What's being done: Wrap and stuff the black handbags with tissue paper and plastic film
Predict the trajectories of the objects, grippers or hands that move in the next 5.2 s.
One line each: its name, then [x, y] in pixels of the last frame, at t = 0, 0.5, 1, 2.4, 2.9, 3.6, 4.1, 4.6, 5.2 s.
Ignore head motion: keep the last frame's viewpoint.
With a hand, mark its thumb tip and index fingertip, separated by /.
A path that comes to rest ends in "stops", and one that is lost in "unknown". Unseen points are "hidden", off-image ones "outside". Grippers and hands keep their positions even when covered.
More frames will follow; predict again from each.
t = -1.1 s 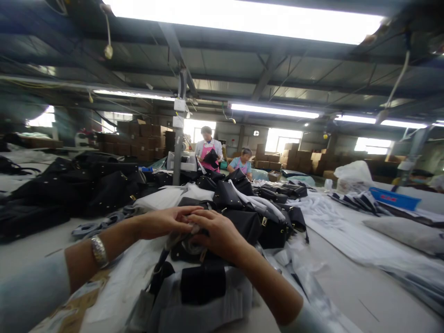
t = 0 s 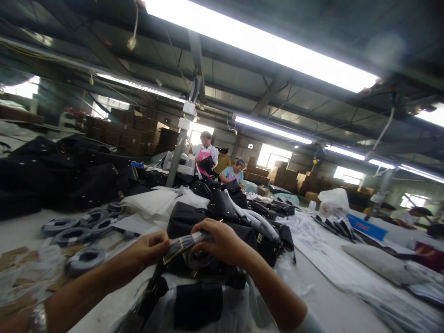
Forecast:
black handbag wrapped in tissue and film: [196, 299] [195, 298] [195, 297] [189, 291] [192, 291] [190, 291] [183, 295] [187, 297] [203, 298]
coiled strap in plastic film: [196, 253] [196, 252] [196, 252] [181, 254] [181, 258] [183, 266] [176, 269] [174, 273] [223, 258]
left hand: [173, 239]/[163, 249] [170, 241]/[159, 252] [168, 243]/[166, 252] [163, 247]/[168, 248] [164, 253]/[169, 250] [162, 250]/[161, 252] [160, 273]/[160, 258] [149, 268]/[155, 242] [223, 263]/[219, 254]
right hand: [192, 250]/[191, 236] [195, 248]/[192, 235] [196, 247]/[194, 234] [181, 270]/[176, 230] [181, 265]/[178, 248] [169, 266]/[162, 242] [160, 261]/[152, 250] [221, 279]/[212, 252] [239, 242]/[236, 244]

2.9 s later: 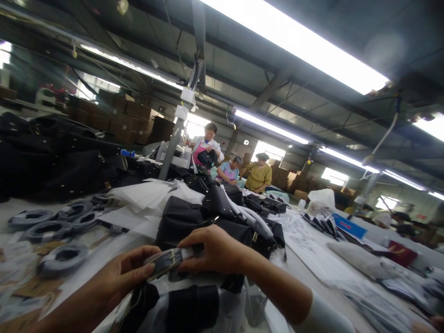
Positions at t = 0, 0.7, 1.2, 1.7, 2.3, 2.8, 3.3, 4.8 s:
black handbag wrapped in tissue and film: [189, 305] [187, 305] [179, 310] [182, 308] [200, 309] [203, 306] [207, 314] [188, 304]
coiled strap in plastic film: [177, 265] [179, 275] [170, 279] [168, 280] [223, 263] [203, 256] [201, 262] hidden
left hand: [158, 261]/[163, 255] [155, 256]/[154, 257] [151, 282]/[152, 263] [138, 276]/[147, 244] [223, 269]/[217, 257] [217, 250]/[200, 250] [206, 254]/[194, 253] unknown
right hand: [177, 274]/[173, 253] [163, 277]/[155, 248] [152, 271]/[142, 257] [220, 287]/[209, 255] [242, 247]/[236, 247] [234, 267]/[228, 253] [231, 265]/[227, 227] [218, 228]/[213, 221]

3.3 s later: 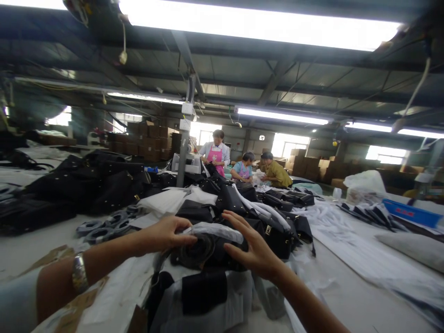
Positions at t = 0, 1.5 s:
black handbag wrapped in tissue and film: [203, 289] [190, 282]
right hand: [224, 249]/[220, 217] [214, 219]/[211, 214]

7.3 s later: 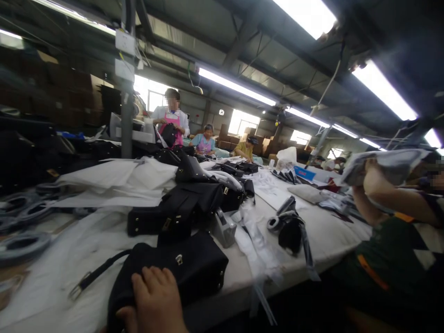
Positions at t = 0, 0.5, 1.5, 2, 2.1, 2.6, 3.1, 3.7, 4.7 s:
black handbag with gold clasp: [170, 276] [179, 268] hidden hidden hidden [170, 267] [173, 264] [174, 266] [176, 266]
right hand: [118, 310]/[135, 273] [161, 297]/[165, 278] unknown

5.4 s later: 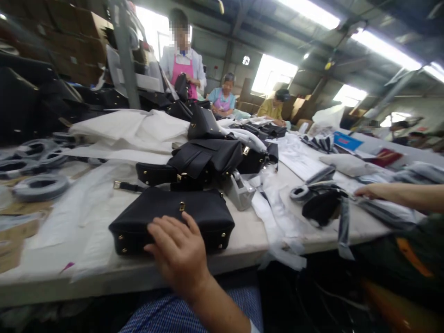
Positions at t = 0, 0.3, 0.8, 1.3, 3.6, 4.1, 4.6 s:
black handbag with gold clasp: [172, 220] [169, 223] [169, 225] [173, 225] [171, 222] [176, 219] [160, 195]
right hand: [149, 247]/[149, 229] [227, 254]/[224, 248] [232, 228]/[231, 215] [232, 228]/[232, 215] [222, 242]/[222, 225] [210, 238]/[195, 212] [155, 213]/[151, 200]

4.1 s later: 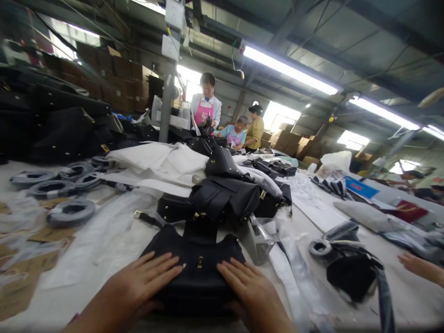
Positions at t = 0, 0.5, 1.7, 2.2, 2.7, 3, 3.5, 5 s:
black handbag with gold clasp: [194, 273] [187, 245] [191, 263] [194, 267] [192, 266] [192, 270] [192, 271] [199, 262]
white tissue sheet: [146, 183] [146, 183] [146, 183] [155, 186] [150, 188] [143, 194] [140, 190] [170, 172]
left hand: [154, 291]/[184, 270] [149, 212]/[167, 201] [163, 203]/[166, 196] [166, 181]/[158, 184] [149, 191]/[148, 192] [140, 209]/[135, 209] [141, 201]/[136, 201] [163, 163]/[163, 163]
right hand: [228, 304]/[216, 267] [182, 269]/[178, 250] [207, 287]/[203, 255] [206, 291]/[201, 261] [219, 282]/[217, 256] [242, 255]/[240, 244] [245, 271]/[245, 246] [272, 268]/[271, 251]

